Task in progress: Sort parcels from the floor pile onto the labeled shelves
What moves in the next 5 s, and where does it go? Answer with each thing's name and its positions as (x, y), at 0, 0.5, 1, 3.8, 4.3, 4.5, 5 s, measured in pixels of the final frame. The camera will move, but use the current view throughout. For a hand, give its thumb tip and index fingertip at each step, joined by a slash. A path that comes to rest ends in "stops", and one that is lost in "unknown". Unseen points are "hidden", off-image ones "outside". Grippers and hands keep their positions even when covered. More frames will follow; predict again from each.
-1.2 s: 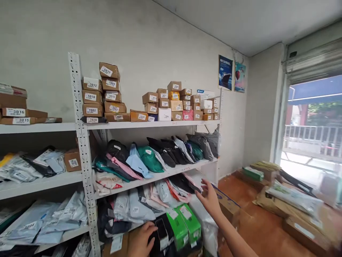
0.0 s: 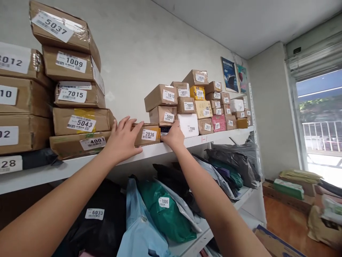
brown box with orange tape, labeled 2036: (146, 134) (149, 134) (150, 135) hidden hidden hidden (141, 32)
stack of blue box 5040 and brown boxes 5009 and 1013: (164, 115) (166, 114) (166, 114) (141, 115) stops
stack of white box 7008 and brown boxes 7007 and 6031: (186, 111) (186, 111) (186, 111) (186, 111) (182, 111) (180, 111) (172, 111)
right hand: (161, 137)/(173, 123) (163, 136)/(175, 127) (164, 137)/(174, 123) (150, 131)/(171, 111) (178, 131)/(196, 119) (176, 131)/(194, 119) (168, 132)/(184, 116)

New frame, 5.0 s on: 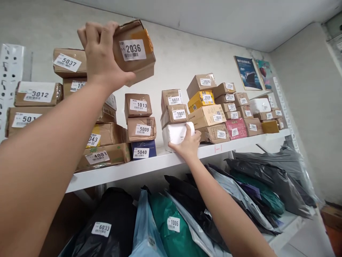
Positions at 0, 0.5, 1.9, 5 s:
brown box with orange tape, labeled 2036: (131, 52) (141, 75) (131, 85) hidden
stack of white box 7008 and brown boxes 7007 and 6031: (176, 120) (167, 120) (164, 122) (203, 125)
left hand: (137, 79)/(118, 28) (145, 89)/(133, 61) (147, 108)/(135, 85) (230, 139)/(211, 132)
right hand: (171, 143)/(188, 125) (159, 145)/(177, 127) (169, 138)/(176, 123) (271, 126)/(273, 128)

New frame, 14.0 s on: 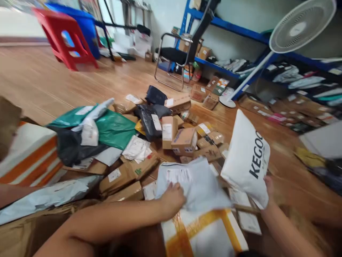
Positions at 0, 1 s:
white KEGOO mailer bag: (247, 157) (227, 186)
light gray plastic mailer with shipping label: (192, 184) (186, 196)
left hand: (178, 202)/(178, 205) (198, 221)/(191, 214)
right hand: (257, 175)/(252, 170) (241, 197)/(229, 192)

